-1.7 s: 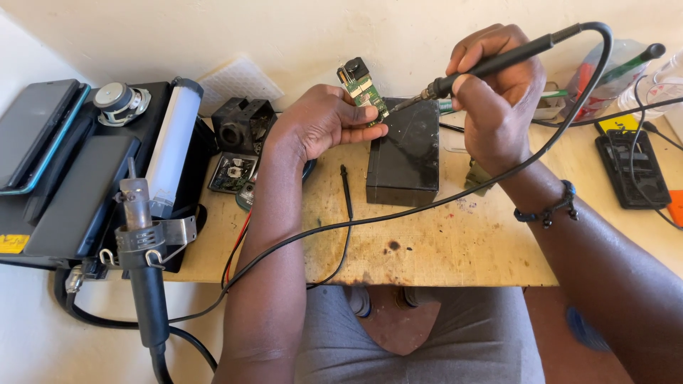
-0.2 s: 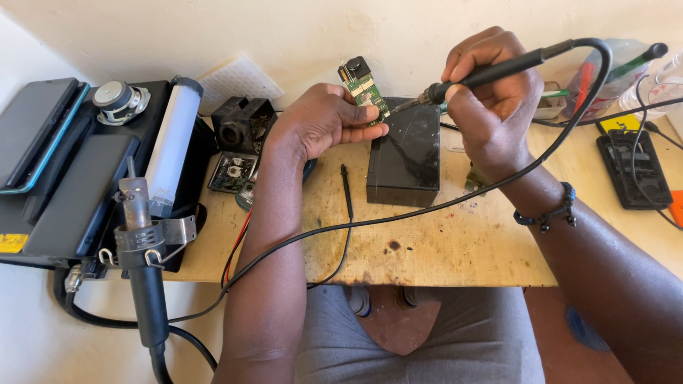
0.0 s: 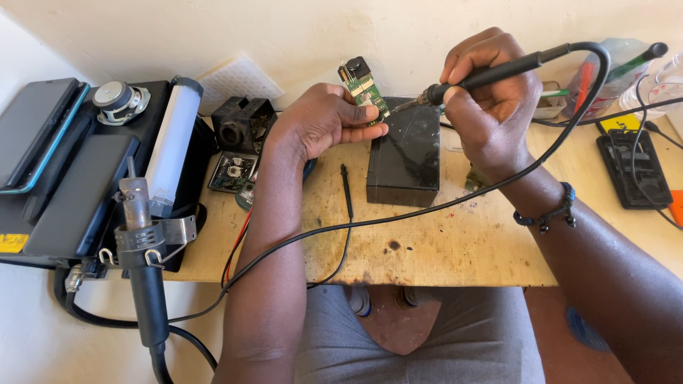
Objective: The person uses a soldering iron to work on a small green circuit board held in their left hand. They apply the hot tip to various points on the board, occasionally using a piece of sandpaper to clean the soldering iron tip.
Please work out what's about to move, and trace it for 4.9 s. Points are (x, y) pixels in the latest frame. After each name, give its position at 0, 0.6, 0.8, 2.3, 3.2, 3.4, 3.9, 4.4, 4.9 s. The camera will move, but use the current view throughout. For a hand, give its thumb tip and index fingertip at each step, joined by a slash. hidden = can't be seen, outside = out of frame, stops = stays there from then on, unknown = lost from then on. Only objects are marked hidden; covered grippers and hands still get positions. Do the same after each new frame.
black soldering iron: (478, 80) (484, 75) (483, 76) (482, 78) (464, 47) (461, 43) (441, 62) (432, 66) (432, 67)
green circuit board with small screen: (364, 93) (365, 92) (365, 92) (366, 92) (362, 89) (368, 96) (383, 101) (389, 103) (391, 103)
left hand: (376, 109)/(366, 106) (377, 109)/(367, 108) (376, 109)/(365, 106) (377, 108)/(364, 107) (357, 100)/(352, 89) (362, 98)/(355, 88) (374, 93)/(383, 96) (377, 96)/(388, 93) (380, 101)/(392, 91)
right hand: (455, 91)/(457, 79) (456, 87)/(461, 76) (455, 88)/(459, 77) (455, 89)/(459, 77) (453, 56)/(474, 35) (473, 37)/(458, 33) (407, 97)/(419, 64) (398, 109)/(407, 67) (393, 113)/(405, 64)

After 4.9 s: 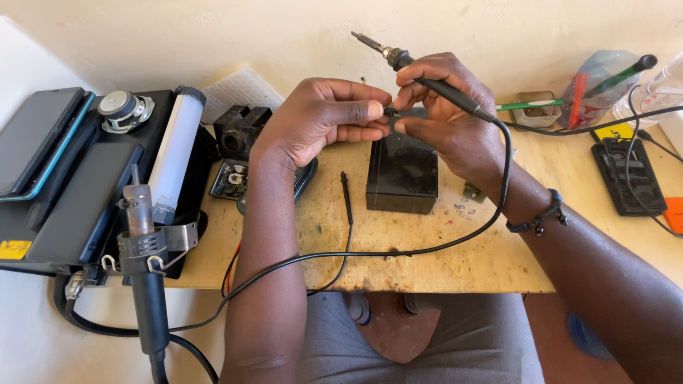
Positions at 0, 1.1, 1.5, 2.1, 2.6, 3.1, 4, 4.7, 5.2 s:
black soldering iron: (429, 79) (463, 61) (453, 65) (450, 74) (420, 84) (416, 88) (414, 91) (413, 93) (458, 67)
green circuit board with small screen: (390, 113) (378, 100) (382, 119) (347, 106) (311, 84) (315, 85) (316, 85) (313, 88) (328, 99)
left hand: (379, 111)/(390, 101) (385, 89)/(382, 71) (394, 105)/(397, 83) (358, 90)/(357, 70) (314, 60)/(313, 45) (317, 61)/(315, 45) (320, 62)/(320, 49) (319, 65)/(319, 52) (336, 75)/(339, 65)
right hand: (391, 123)/(402, 76) (455, 56)/(447, 51) (430, 70)/(438, 56) (436, 69)/(437, 74) (398, 86)/(401, 93) (398, 99)/(396, 89) (396, 103)/(392, 91) (396, 104)/(390, 92) (465, 71)/(465, 66)

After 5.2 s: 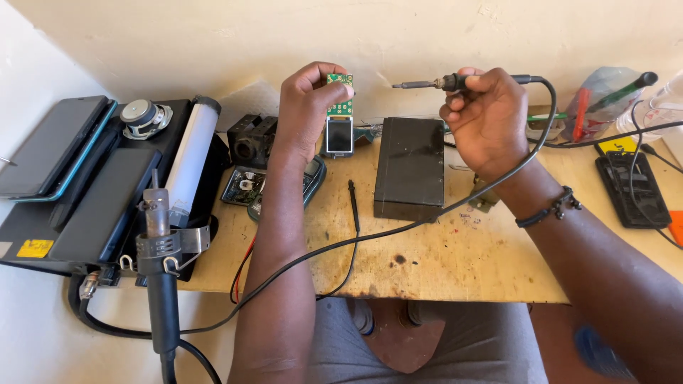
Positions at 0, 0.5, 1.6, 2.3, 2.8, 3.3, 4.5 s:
black soldering iron: (465, 82) (464, 85) (426, 100) (424, 102) (439, 90) (453, 88) (507, 66)
green circuit board with small screen: (340, 111) (340, 119) (338, 139) (336, 139) (333, 137) (335, 135) (387, 97)
left hand: (348, 88)/(351, 78) (351, 97)/(357, 92) (343, 115)/(345, 121) (341, 114)/(341, 118) (336, 116)/(338, 119) (346, 110)/(348, 114) (378, 83)/(369, 66)
right hand: (472, 86)/(472, 82) (470, 88)/(467, 82) (408, 111)/(407, 100) (405, 115)/(403, 103) (424, 99)/(424, 91) (458, 88)/(454, 84) (492, 67)/(494, 65)

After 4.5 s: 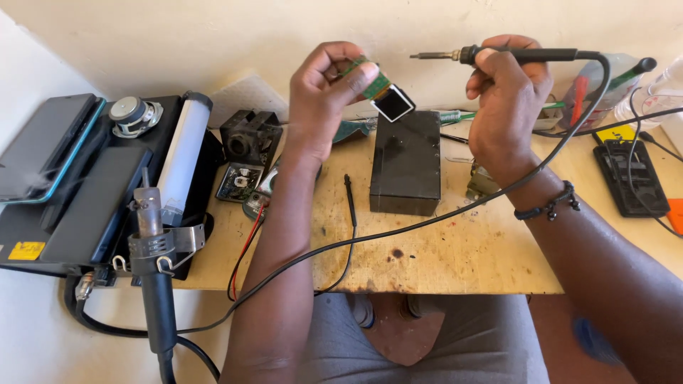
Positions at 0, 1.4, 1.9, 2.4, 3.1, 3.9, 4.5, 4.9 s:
black soldering iron: (502, 54) (484, 66) (470, 67) (459, 76) (458, 68) (464, 72) stops
green circuit board with small screen: (380, 89) (415, 146) stops
piece of sandpaper: (351, 130) (358, 129) (341, 85) (362, 84) (351, 79) (295, 90) hidden hidden
tangle of solder wire: (367, 125) (367, 125) (367, 125) (367, 125) (367, 125) (367, 125) (343, 143) (347, 136)
left hand: (371, 74)/(361, 57) (349, 134)/(350, 134) (336, 92)/(320, 94) (350, 93)/(331, 92) (340, 85)/(320, 90) (293, 90)/(292, 89) (345, 120)/(351, 128) (354, 114)/(356, 124)
right hand: (487, 55)/(488, 53) (459, 76)/(460, 64) (457, 73)/(455, 63) (425, 83)/(432, 77) (434, 74)/(444, 63) (446, 70)/(455, 67) (453, 67)/(463, 66) (442, 72)/(454, 71)

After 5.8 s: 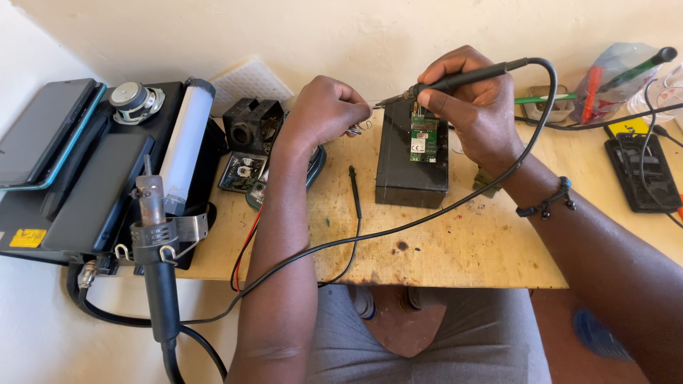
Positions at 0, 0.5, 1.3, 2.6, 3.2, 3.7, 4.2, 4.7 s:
black soldering iron: (450, 82) (448, 82) (454, 68) (472, 64) (472, 64) (472, 65) (484, 59) (492, 55)
tangle of solder wire: (355, 128) (355, 128) (344, 116) (356, 123) (356, 123) (352, 122) (346, 150) (346, 150)
left hand: (367, 111)/(370, 120) (367, 110)/(370, 121) (348, 98)/(348, 115) (375, 99)/(380, 107) (376, 99)/(379, 108) (373, 97)/(376, 106) (372, 114)/(374, 114) (422, 182)/(437, 142)
right hand: (420, 90)/(428, 82) (420, 92)/(426, 81) (438, 70)/(441, 65) (471, 58)/(477, 62) (470, 57)/(474, 62) (469, 58)/(473, 62) (481, 52)/(491, 59) (491, 45)/(498, 54)

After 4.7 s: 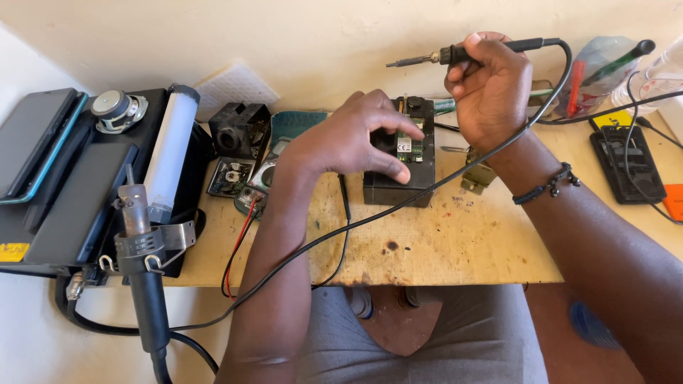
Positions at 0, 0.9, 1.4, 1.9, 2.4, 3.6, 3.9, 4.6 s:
black soldering iron: (474, 52) (475, 51) (471, 52) (472, 52) (472, 51) (472, 57) (468, 60) (463, 67)
green circuit board with small screen: (411, 137) (398, 151) (390, 124) (390, 130) (388, 100) (353, 109) (356, 117) (358, 120)
left hand: (409, 181)/(422, 140) (386, 201)/(400, 163) (395, 160)/(395, 149) (367, 171)/(397, 132) (387, 107)/(387, 93) (361, 90)/(329, 107) (367, 95)/(367, 92) (372, 101)/(371, 94)
right hand: (472, 42)/(480, 51) (472, 42)/(479, 48) (469, 42)/(479, 50) (473, 41)/(479, 49) (471, 41)/(479, 48) (452, 55)/(458, 53) (446, 62)/(452, 56) (444, 74)/(444, 65)

